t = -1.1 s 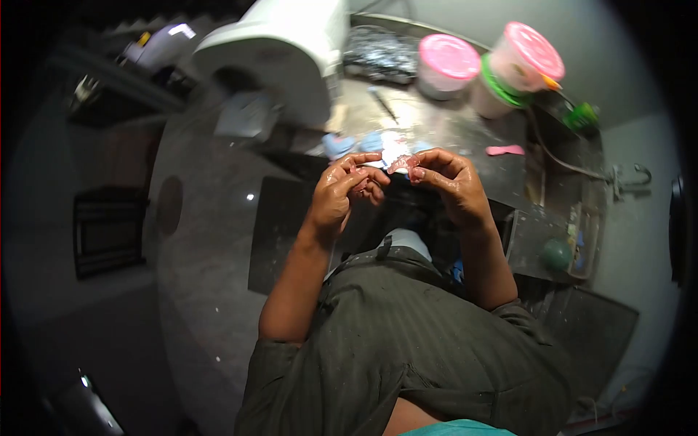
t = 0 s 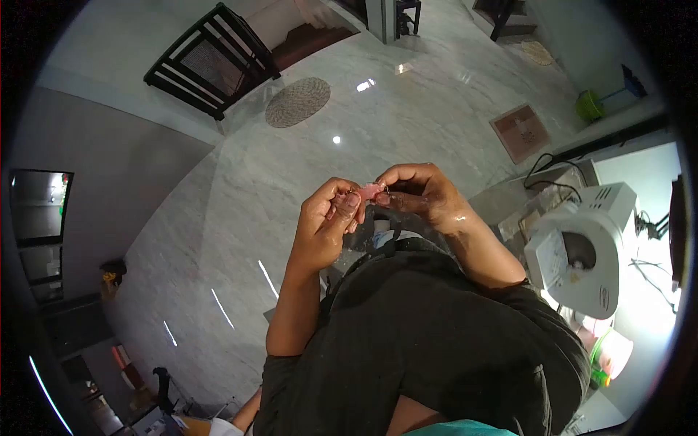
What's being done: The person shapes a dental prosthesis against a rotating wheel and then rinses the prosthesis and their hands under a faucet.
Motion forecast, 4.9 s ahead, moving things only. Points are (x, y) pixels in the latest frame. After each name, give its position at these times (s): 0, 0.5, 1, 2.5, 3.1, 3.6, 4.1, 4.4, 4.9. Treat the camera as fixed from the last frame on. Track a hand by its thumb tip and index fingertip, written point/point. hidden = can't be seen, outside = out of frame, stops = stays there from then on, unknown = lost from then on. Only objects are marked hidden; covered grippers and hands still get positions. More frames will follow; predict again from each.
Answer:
pink dental prosthesis: (370, 192) (455, 159) (501, 302) (591, 399) (587, 391) (580, 388) (573, 382) (568, 373) (576, 377)
left hand: (359, 194)/(365, 201) (450, 147)/(449, 155) (499, 293)/(495, 296) (590, 395)/(589, 398) (586, 389)/(589, 389) (579, 387)/(582, 387) (575, 380)/(574, 381) (570, 370)/(570, 372) (577, 375)/(576, 378)
right hand: (387, 201)/(380, 194) (457, 144)/(424, 146) (509, 308)/(494, 284) outside/(572, 426) (570, 427)/(571, 430) (576, 416)/(576, 413) (575, 396)/(576, 393) (577, 386)/(577, 380) (573, 392)/(572, 390)

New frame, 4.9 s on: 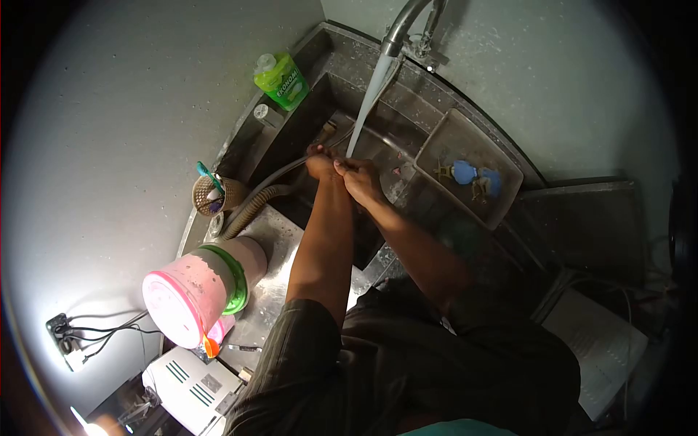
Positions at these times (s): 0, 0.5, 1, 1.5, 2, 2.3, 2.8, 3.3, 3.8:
pink dental prosthesis: (317, 148) (327, 141) (316, 148) (312, 142) (314, 141) (314, 138) stops
left hand: (314, 146)/(318, 148) (320, 141)/(324, 140) (313, 147)/(321, 147) (308, 145)/(318, 144) (318, 142)/(324, 144) (312, 138)/(315, 139) (317, 131)/(322, 134) (318, 131)/(322, 134) (314, 132)/(318, 138)
right hand: (337, 162)/(336, 168) (346, 154)/(348, 156) (338, 163)/(343, 170) (337, 161)/(342, 169) (341, 158)/(345, 165) (339, 162)/(342, 171) (349, 155)/(350, 161) (352, 167)/(355, 170) (348, 166)/(348, 171)

